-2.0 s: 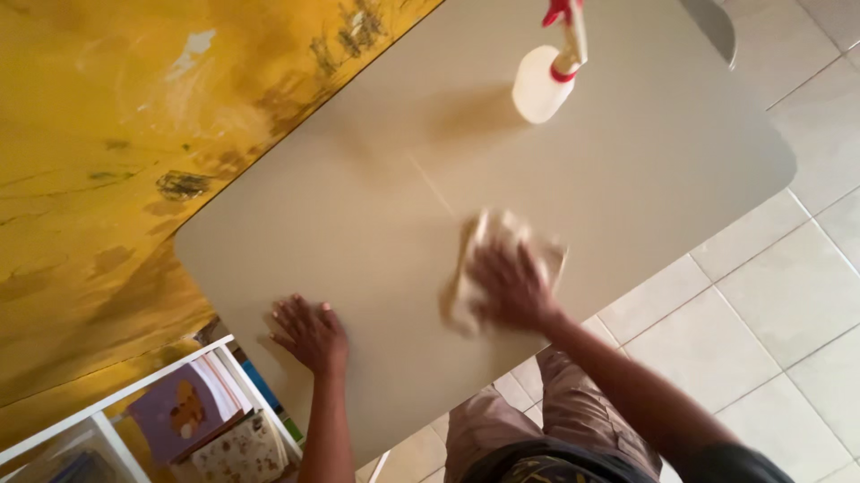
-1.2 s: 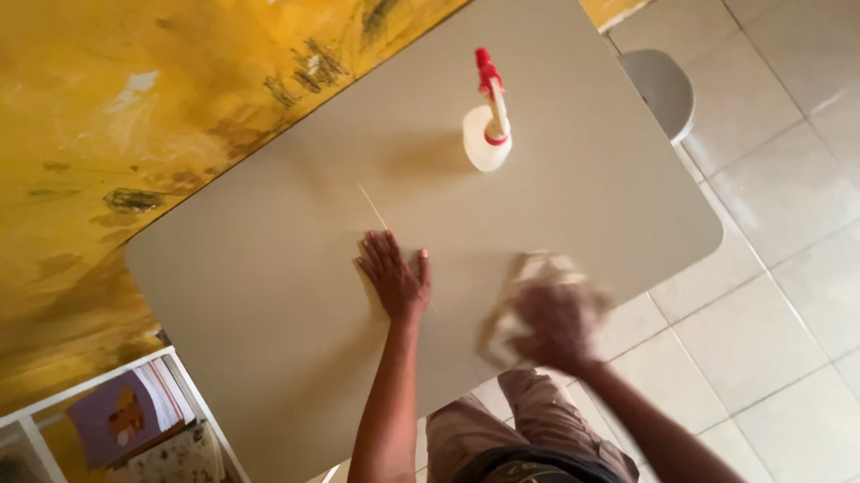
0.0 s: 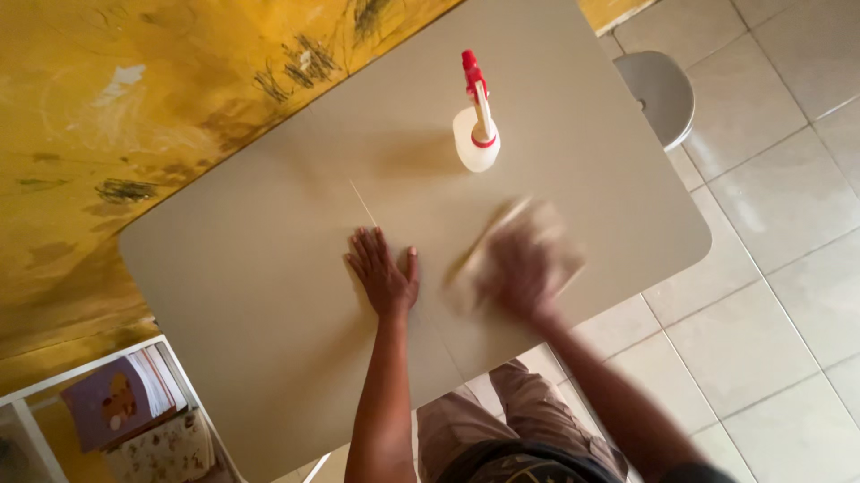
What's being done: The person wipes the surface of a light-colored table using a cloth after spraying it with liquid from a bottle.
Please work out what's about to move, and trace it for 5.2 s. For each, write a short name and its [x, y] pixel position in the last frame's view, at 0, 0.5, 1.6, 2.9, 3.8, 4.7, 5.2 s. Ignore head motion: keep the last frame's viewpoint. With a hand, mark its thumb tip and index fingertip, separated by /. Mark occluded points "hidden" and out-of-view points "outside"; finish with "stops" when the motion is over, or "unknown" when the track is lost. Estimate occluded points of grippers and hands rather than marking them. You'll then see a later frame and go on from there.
beige cleaning cloth: [519, 258] hidden hidden hidden [572, 160] [410, 120] [585, 230]
white spray bottle with red nozzle: [477, 131] [477, 131] [477, 131] [477, 131] [343, 202] [279, 223] [265, 222]
left hand: [412, 250]/[373, 228] [412, 251]/[375, 229] [406, 250]/[373, 230] [480, 204]/[437, 169] [365, 202]/[341, 184] [308, 230]/[257, 207] [385, 250]/[363, 237]

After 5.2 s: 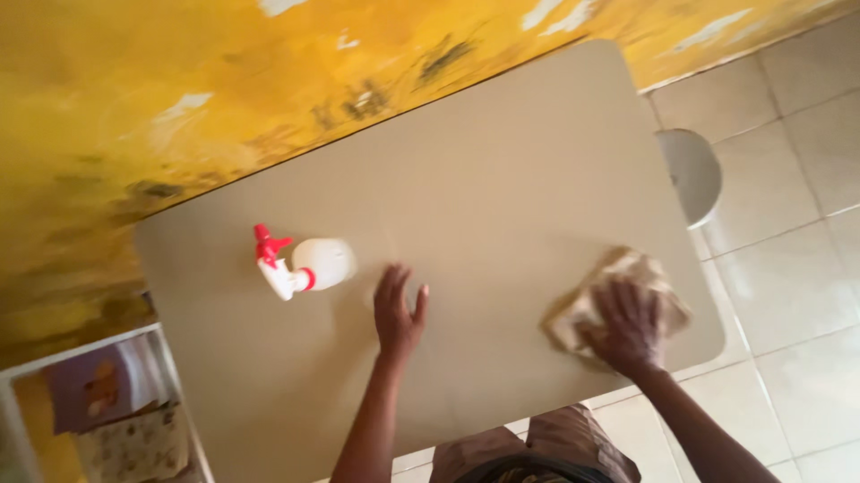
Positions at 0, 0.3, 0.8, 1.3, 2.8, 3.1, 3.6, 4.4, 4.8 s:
beige cleaning cloth: [618, 306] [662, 256] [601, 85] [665, 203] [580, 143] [669, 264] [594, 239] [553, 164] [616, 317]
left hand: [423, 289]/[406, 273] [435, 236]/[406, 210] [439, 234]/[406, 208] [436, 231]/[405, 205] [434, 287]/[414, 254] [434, 288]/[413, 255] [434, 285]/[412, 253] [437, 290]/[415, 257] [430, 287]/[409, 256]
right hand: [579, 329]/[598, 287] [621, 265]/[654, 222] [562, 90]/[589, 53] [626, 210]/[658, 172] [547, 175]/[551, 133] [628, 271]/[655, 233] [557, 246]/[586, 207] [522, 193]/[523, 157] [580, 321]/[599, 288]

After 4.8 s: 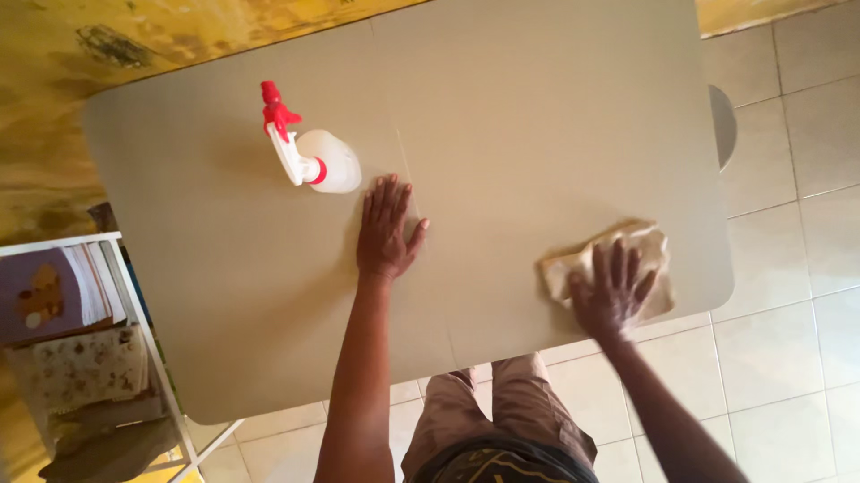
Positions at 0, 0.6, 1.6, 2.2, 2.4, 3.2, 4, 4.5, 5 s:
beige cleaning cloth: [609, 274] [550, 81] [541, 297] [501, 67] [476, 59] [508, 300] [425, 87] [496, 269] [485, 224]
left hand: [424, 222]/[405, 184] [425, 229]/[403, 192] [402, 231]/[389, 220] [349, 226]/[307, 200] [349, 230]/[308, 204] [343, 227]/[302, 202] [349, 235]/[312, 209] stops
right hand: [572, 275]/[597, 243] [505, 80]/[537, 44] [502, 300]/[528, 263] [454, 65]/[480, 24] [434, 64]/[446, 20] [473, 310]/[494, 272] [381, 112]/[378, 74] [459, 280]/[472, 247] [445, 234]/[462, 196]

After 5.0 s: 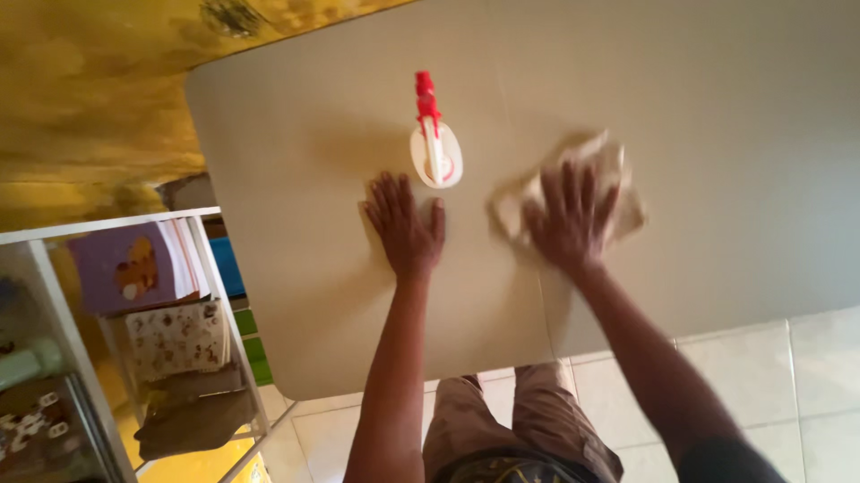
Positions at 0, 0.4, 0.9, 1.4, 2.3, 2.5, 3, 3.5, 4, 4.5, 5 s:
beige cleaning cloth: [571, 197] [579, 36] [649, 195] [726, 152] [726, 134] [595, 158] [645, 257] [524, 315] [493, 288] [644, 258] [630, 268]
white spray bottle with red nozzle: [435, 150] [435, 150] [435, 150] [435, 150] [435, 150] [435, 150] [435, 150] [432, 184] [646, 117] [706, 96] [756, 91]
left hand: [437, 201]/[398, 174] [439, 208]/[404, 177] [427, 205]/[385, 177] [424, 202]/[388, 176] [429, 212]/[393, 184] [425, 214]/[395, 189] [442, 223]/[393, 176] [449, 186]/[435, 164] [689, 125]/[669, 100] [779, 114]/[754, 85] [761, 135]/[760, 63]
right hand: [527, 208]/[549, 168] [528, 56]/[537, 7] [602, 204]/[630, 169] [679, 144]/[725, 109] [674, 140]/[718, 95] [551, 171]/[586, 126] [605, 251]/[650, 215] [480, 334]/[517, 287] [460, 306]/[472, 261] [605, 255]/[651, 217] [553, 295]/[580, 245]

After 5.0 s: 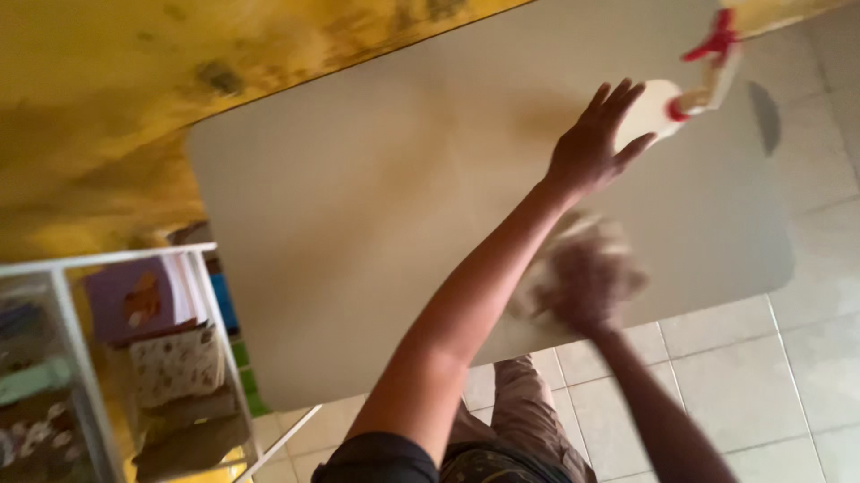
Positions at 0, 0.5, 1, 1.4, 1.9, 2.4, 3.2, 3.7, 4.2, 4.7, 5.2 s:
beige cleaning cloth: [580, 272] [454, 307] [372, 115] [371, 128] [308, 130] [265, 147] [254, 154] [299, 141] [384, 130] [249, 213] [420, 143]
left hand: [650, 142]/[635, 86] [307, 251]/[282, 238] [296, 251]/[264, 237] [294, 253]/[263, 237] [292, 257]/[259, 242] [291, 261]/[260, 245] [292, 262]/[263, 247] [290, 262]/[259, 247] [287, 263]/[255, 248] [266, 276]/[234, 260] [268, 272]/[237, 257]
right hand: [517, 306]/[533, 257] [424, 347]/[420, 309] [347, 148]/[358, 115] [339, 160]/[354, 115] [262, 128]/[276, 95] [243, 181]/[233, 148] [222, 162]/[231, 127] [279, 176]/[271, 140] [337, 142]/[357, 117] [236, 253]/[213, 220] [367, 150]/[389, 124]

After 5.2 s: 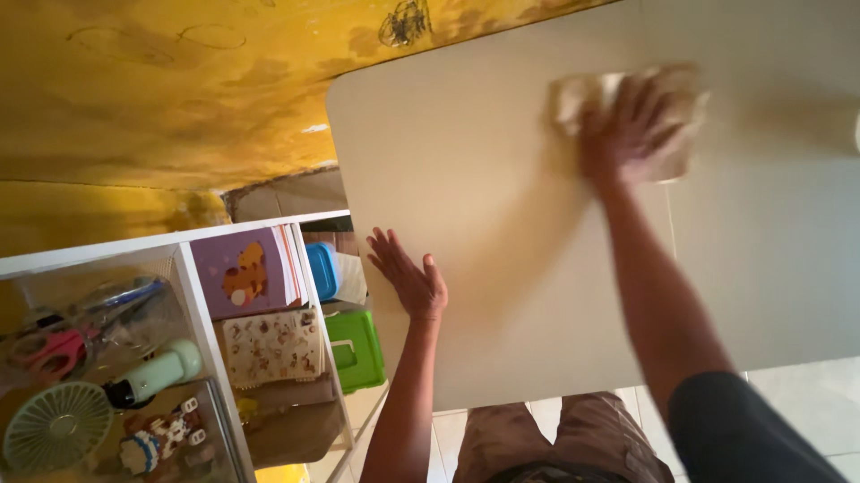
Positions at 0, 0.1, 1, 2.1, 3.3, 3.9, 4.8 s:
beige cleaning cloth: [629, 123] [559, 132] [632, 180] [601, 188] [535, 250] [647, 359] [461, 345]
left hand: [428, 255]/[388, 231] [427, 258]/[386, 234] [409, 264]/[374, 239] [423, 294]/[394, 267] [438, 280]/[423, 253] [443, 276]/[415, 251] [435, 289]/[429, 265]
right hand: [555, 122]/[585, 93] [491, 142]/[515, 107] [567, 167]/[600, 131] [566, 190]/[601, 156] [510, 265]/[528, 224] [621, 379]/[623, 340] [438, 391]/[416, 360]

